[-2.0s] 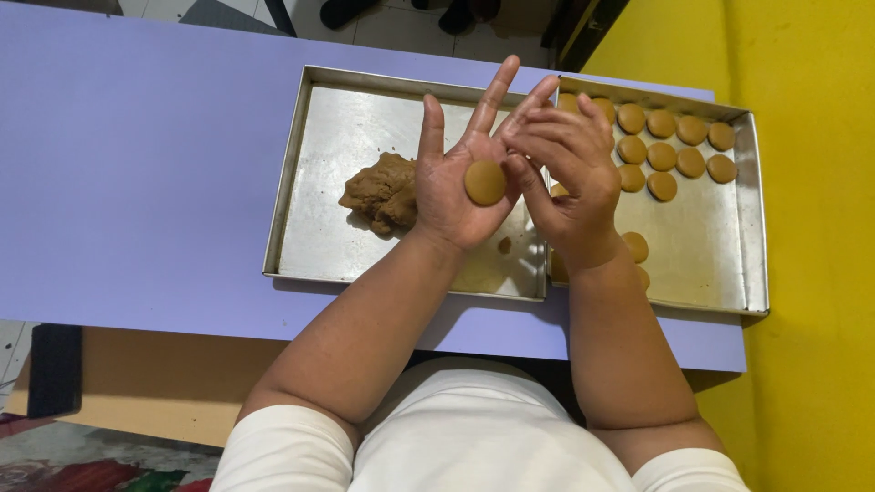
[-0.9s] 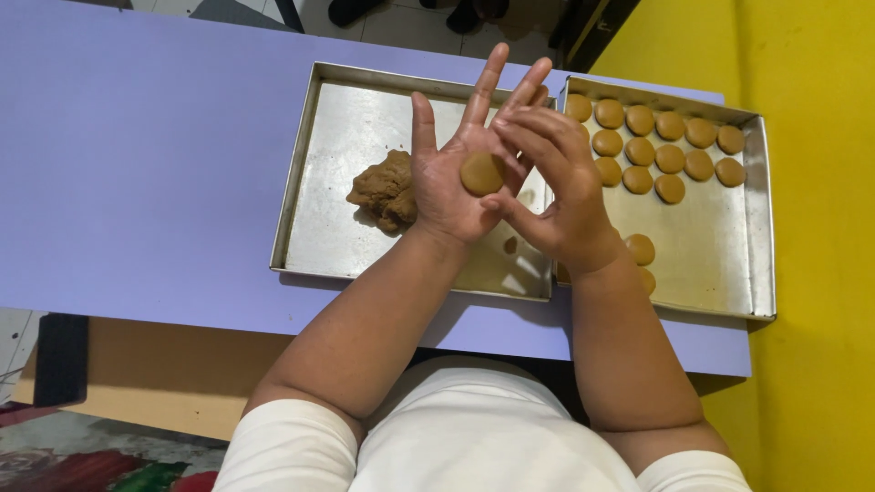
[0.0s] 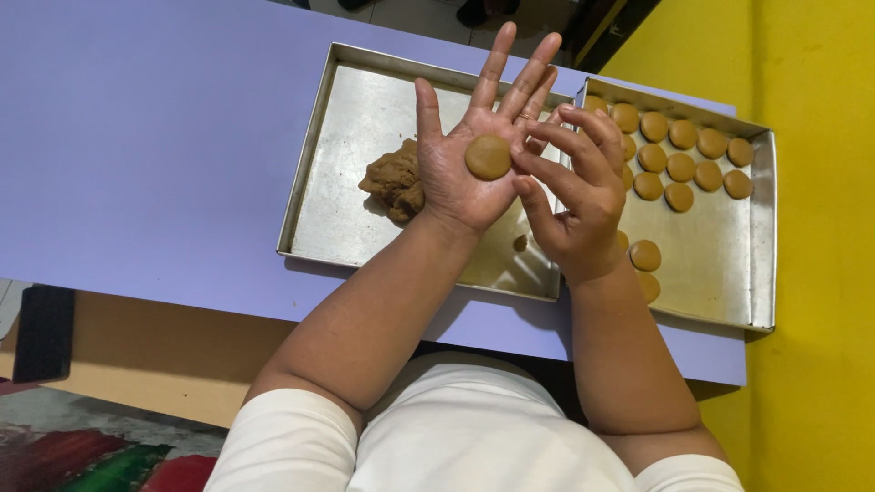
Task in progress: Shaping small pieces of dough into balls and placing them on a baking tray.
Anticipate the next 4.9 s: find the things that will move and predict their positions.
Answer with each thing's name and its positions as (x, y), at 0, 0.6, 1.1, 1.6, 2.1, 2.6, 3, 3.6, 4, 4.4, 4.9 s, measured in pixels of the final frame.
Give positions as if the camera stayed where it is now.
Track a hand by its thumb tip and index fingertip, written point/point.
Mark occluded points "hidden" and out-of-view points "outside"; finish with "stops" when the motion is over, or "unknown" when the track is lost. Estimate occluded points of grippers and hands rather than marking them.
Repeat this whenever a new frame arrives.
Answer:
round brown dough disc: (488, 157) (502, 167) (509, 180) (516, 185) (633, 135) (799, 175) (625, 199) (614, 205) stops
left hand: (420, 75)/(508, 27) (436, 76)/(532, 30) (449, 81)/(539, 36) (462, 84)/(545, 46) (462, 86)/(537, 53) (458, 86)/(532, 54) (462, 87)/(534, 57) (459, 82)/(535, 51) (442, 74)/(519, 39) (441, 71)/(518, 37) (449, 73)/(525, 40)
right hand: (522, 173)/(514, 154) (533, 165)/(528, 133) (510, 186)/(521, 163) (511, 190)/(517, 161) (642, 131)/(648, 103) (818, 162)/(825, 151) (629, 197)/(630, 181) (624, 193)/(623, 179) (520, 242)/(509, 237) (502, 215)/(499, 184) (497, 209)/(498, 198)

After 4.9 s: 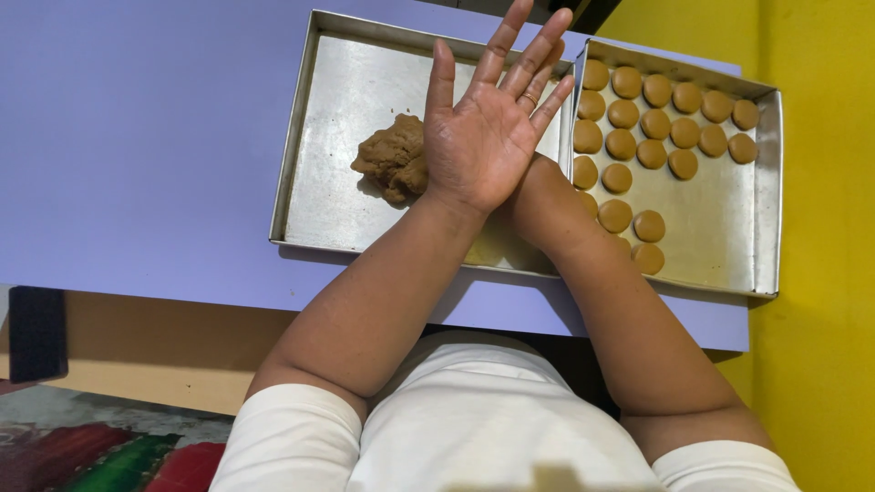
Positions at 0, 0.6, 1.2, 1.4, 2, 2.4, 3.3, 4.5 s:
left hand: (442, 42)/(525, 2) (440, 44)/(519, 4) (442, 41)/(523, 4) (444, 40)/(525, 0) (450, 44)/(532, 5) (454, 46)/(532, 9) (491, 60)/(531, 37) (470, 50)/(511, 24)
right hand: (496, 188)/(496, 176) (519, 175)/(518, 179) (519, 171)/(518, 163) (536, 164)/(529, 163) (526, 170)/(521, 161) (516, 160)/(513, 160) (515, 135)/(501, 124) (551, 119)/(548, 124)

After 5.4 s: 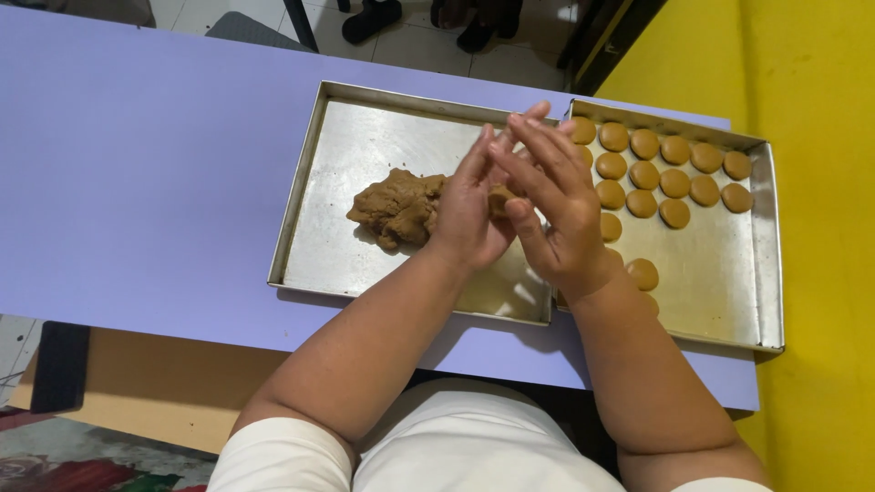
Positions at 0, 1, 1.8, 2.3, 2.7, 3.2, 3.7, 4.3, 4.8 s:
small piece of brown dough: (500, 201) hidden hidden hidden (525, 209) (538, 212) hidden hidden hidden
left hand: (489, 127)/(544, 105) (462, 132)/(554, 102) (488, 144)/(542, 112) (452, 138)/(521, 100) (452, 129)/(540, 94) (472, 141)/(560, 119) (491, 149)/(580, 135) (474, 138)/(568, 125) (510, 154)/(555, 132)
right hand: (506, 205)/(485, 150) (515, 217)/(509, 122) (468, 286)/(437, 196) (465, 256)/(438, 190) (532, 178)/(536, 101) (550, 181)/(552, 91) (540, 193)/(542, 103) (527, 183)/(529, 103) (524, 188)/(522, 110)

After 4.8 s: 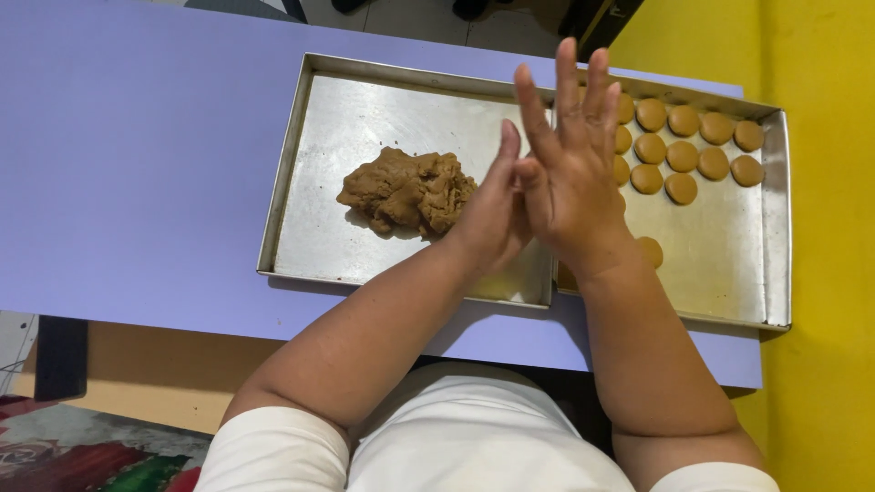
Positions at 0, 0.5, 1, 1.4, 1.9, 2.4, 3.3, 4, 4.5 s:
left hand: (506, 130)/(553, 104) (512, 148)/(563, 106) (475, 196)/(485, 139) (435, 103)/(523, 64) (437, 100)/(522, 60) (434, 103)/(521, 67) (530, 169)/(537, 130) (446, 106)/(524, 71) (471, 109)/(550, 90)
right hand: (520, 167)/(517, 81) (503, 184)/(497, 95) (484, 189)/(466, 115) (474, 205)/(457, 128) (497, 171)/(491, 98) (510, 155)/(510, 82) (494, 183)/(489, 107) (522, 145)/(518, 78) (525, 138)/(523, 70)

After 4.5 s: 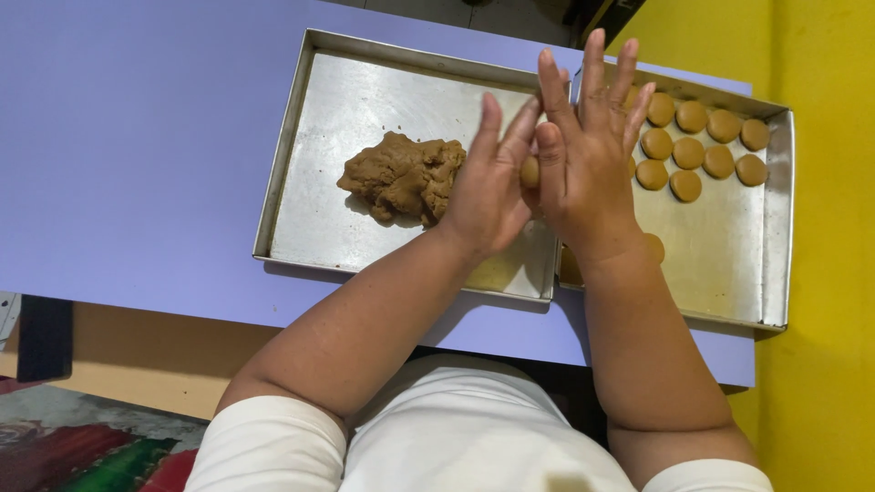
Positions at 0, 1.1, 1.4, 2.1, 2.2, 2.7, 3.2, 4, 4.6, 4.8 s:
left hand: (487, 95)/(567, 78) (493, 95)/(579, 85) (523, 121)/(571, 87) (553, 142)/(583, 101) (503, 101)/(580, 90) (543, 136)/(593, 108) (530, 136)/(568, 103) (491, 94)/(572, 84) (489, 93)/(580, 84) (461, 89)/(543, 61)
right hand: (541, 128)/(542, 56) (522, 143)/(526, 68) (487, 196)/(469, 129) (511, 183)/(500, 97) (528, 154)/(530, 67) (518, 176)/(507, 94) (512, 181)/(501, 94) (526, 146)/(527, 68) (518, 152)/(522, 69) (472, 202)/(451, 131)

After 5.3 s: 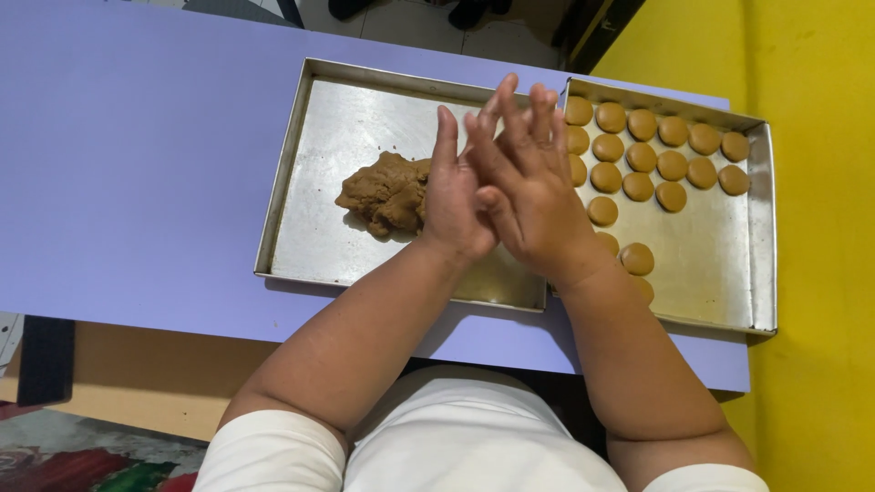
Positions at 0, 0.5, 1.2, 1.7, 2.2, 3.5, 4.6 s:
small piece of brown dough: hidden (502, 192) hidden hidden hidden hidden (469, 177)
left hand: (446, 109)/(522, 84) (457, 110)/(542, 91) (435, 108)/(510, 77) (439, 107)/(520, 76) (460, 112)/(537, 94) (509, 133)/(580, 133) (405, 98)/(499, 62)
right hand: (482, 189)/(469, 125) (504, 167)/(502, 96) (475, 195)/(462, 129) (502, 168)/(492, 103) (505, 166)/(501, 99) (531, 175)/(513, 93) (479, 204)/(484, 145)

